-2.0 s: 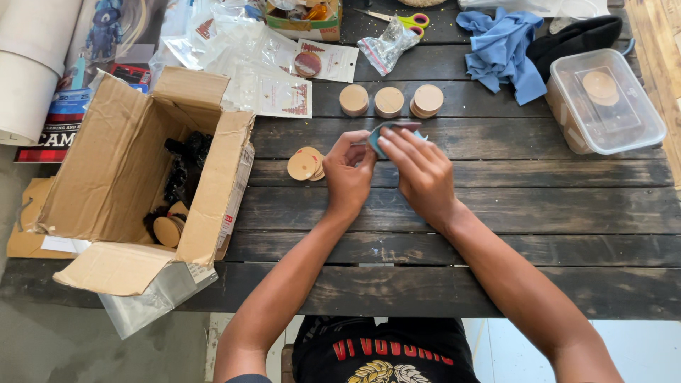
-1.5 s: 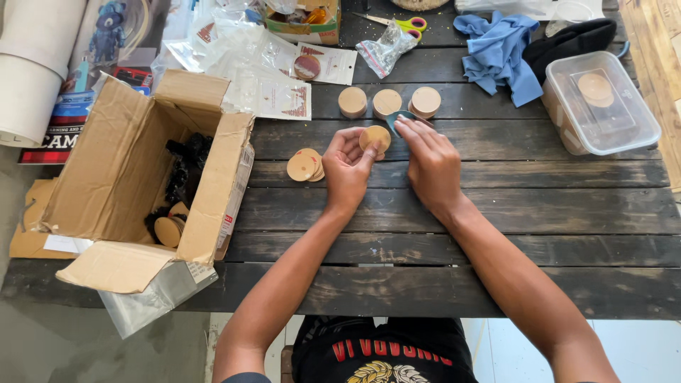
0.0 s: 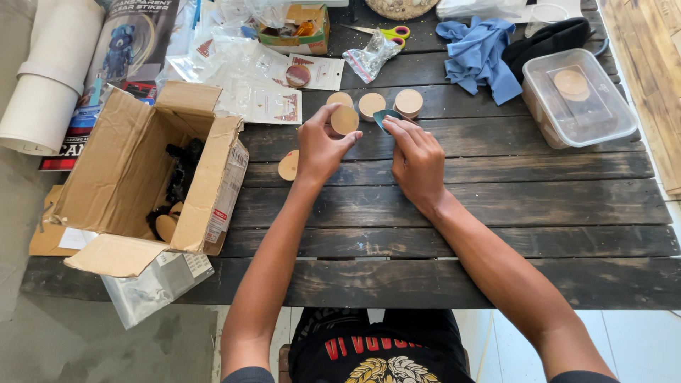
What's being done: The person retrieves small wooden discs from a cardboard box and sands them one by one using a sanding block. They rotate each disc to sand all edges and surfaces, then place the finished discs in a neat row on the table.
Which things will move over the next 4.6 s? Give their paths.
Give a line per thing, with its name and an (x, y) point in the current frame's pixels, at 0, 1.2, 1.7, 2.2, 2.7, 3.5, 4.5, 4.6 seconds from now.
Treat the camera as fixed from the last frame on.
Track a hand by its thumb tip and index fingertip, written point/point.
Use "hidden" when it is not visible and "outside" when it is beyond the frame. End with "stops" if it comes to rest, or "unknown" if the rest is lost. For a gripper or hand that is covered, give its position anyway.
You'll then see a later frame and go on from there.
folded blue sandpaper: (385, 117) (387, 118) (381, 125) (353, 160) (356, 152) stops
plain wooden disc: (344, 120) (341, 104) stops
plain wooden disc: (289, 167) (289, 167) (289, 167) (289, 167) (293, 165) (303, 170) stops
left hand: (360, 135)/(341, 104) (354, 116)/(346, 81) (346, 125)/(339, 94) (311, 179)/(304, 149) (304, 178)/(306, 148) (312, 186)/(314, 160) (316, 184)/(319, 170) (315, 182)/(317, 162)
right hand: (399, 135)/(381, 123) (405, 136)/(383, 122) (398, 139)/(376, 128) (370, 173)/(348, 172) (378, 165)/(355, 161) (378, 161)/(359, 158) stops

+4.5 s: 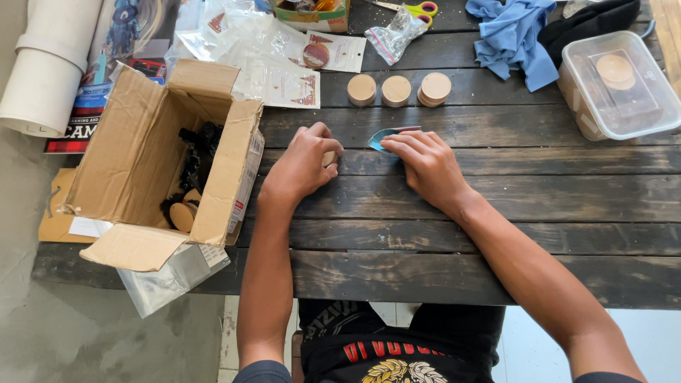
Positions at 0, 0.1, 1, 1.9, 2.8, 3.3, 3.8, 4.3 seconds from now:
folded blue sandpaper: (385, 137) (386, 137) (394, 127) (405, 121) (437, 113) (434, 114) (399, 121) (398, 130)
plain wooden disc: (329, 157) (328, 155) (340, 126) (383, 142) (403, 155) (399, 151) (378, 138) hidden
left hand: (334, 172)/(338, 157) (334, 169)/(337, 149) (346, 140)/(345, 116) (393, 147)/(384, 135) (409, 164)/(404, 163) (408, 162)/(406, 161) (386, 145)/(384, 148) (386, 152)/(385, 163)
right hand: (402, 148)/(385, 147) (403, 147)/(385, 147) (414, 139)/(391, 133) (409, 134)/(404, 129) (437, 116)/(436, 117) (435, 119)/(430, 109) (412, 135)/(397, 124) (399, 151)/(378, 141)

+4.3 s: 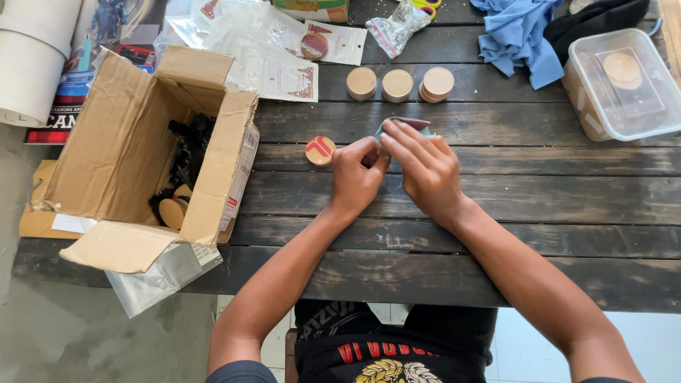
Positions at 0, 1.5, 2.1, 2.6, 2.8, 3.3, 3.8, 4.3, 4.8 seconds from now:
folded blue sandpaper: (400, 127) (408, 121) (405, 125) (402, 126) (420, 108) (413, 114) (393, 133) (391, 133) (401, 126)
left hand: (386, 148)/(385, 160) (393, 152)/(389, 165) (388, 152)/(386, 166) (384, 154)/(380, 166) (397, 152)/(392, 160) (384, 133)/(391, 137) (383, 149)/(381, 156) (379, 152)/(376, 159) (381, 148)/(376, 160)
right hand: (401, 148)/(379, 137) (412, 142)/(390, 123) (403, 147)/(378, 135) (396, 156)/(369, 144) (427, 127)/(406, 114) (420, 132)/(397, 121) (396, 154)/(372, 150) (392, 159)/(365, 149) (399, 153)/(370, 141)

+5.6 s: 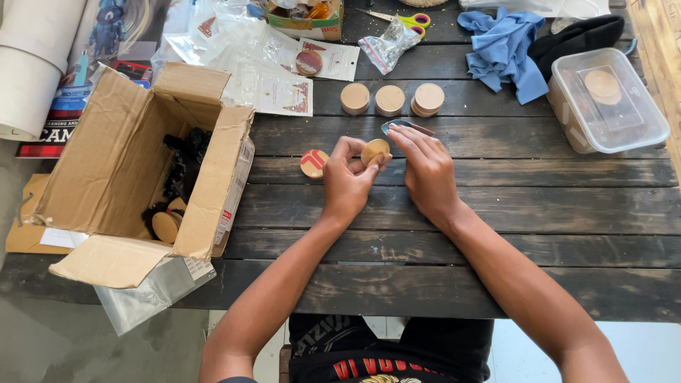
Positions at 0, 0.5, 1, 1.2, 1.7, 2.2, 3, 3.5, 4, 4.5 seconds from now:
folded blue sandpaper: (402, 127) (390, 140) (395, 137) (398, 129) (405, 121) (399, 129) (402, 125) (395, 129) stops
left hand: (380, 156)/(370, 151) (375, 161)/(376, 156) (373, 163)/(370, 165) (385, 155)/(378, 152) (384, 154)/(370, 160) (385, 155)/(371, 164) (380, 151)/(366, 134) (378, 153)/(369, 154) stops
right hand: (408, 144)/(387, 132) (389, 160)/(364, 152) (383, 166)/(359, 158) (399, 149)/(380, 138) (413, 138)/(390, 125) (404, 147)/(378, 139) (410, 142)/(387, 129) (398, 147)/(376, 137) stops

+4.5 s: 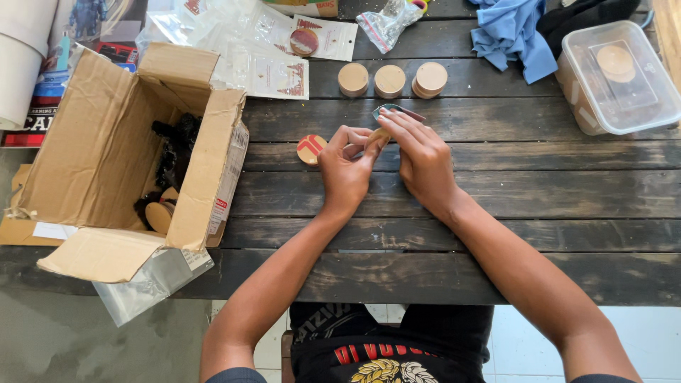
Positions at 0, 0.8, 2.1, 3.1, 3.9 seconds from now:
right hand: (400, 131)/(375, 120) (393, 142)/(368, 132) (405, 131)/(387, 118) (413, 132)/(390, 117) (405, 132)/(381, 119)

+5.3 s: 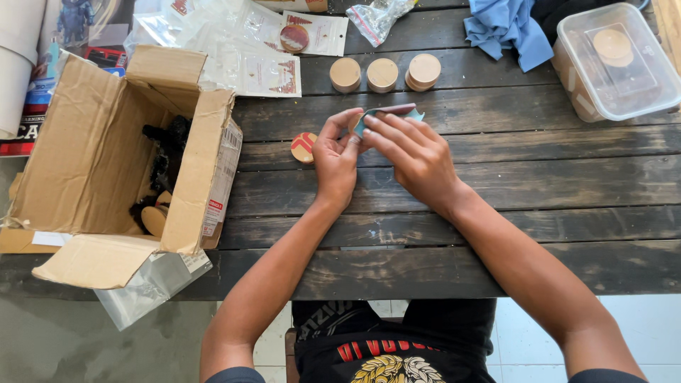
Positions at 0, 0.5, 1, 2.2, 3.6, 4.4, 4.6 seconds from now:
folded blue sandpaper: (387, 114) (389, 111) (395, 107) (416, 87) stops
plain wooden disc: (355, 123) (358, 123) (363, 126) (358, 119) (349, 71) stops
left hand: (358, 129)/(357, 111) (359, 125)/(354, 111) (366, 127)/(358, 110) (352, 122)/(349, 98) (361, 82)/(351, 36) (354, 88)/(359, 66) (353, 88)/(358, 67)
right hand: (388, 140)/(362, 134) (390, 138)/(366, 130) (396, 131)/(370, 118) (418, 107)/(399, 93) stops

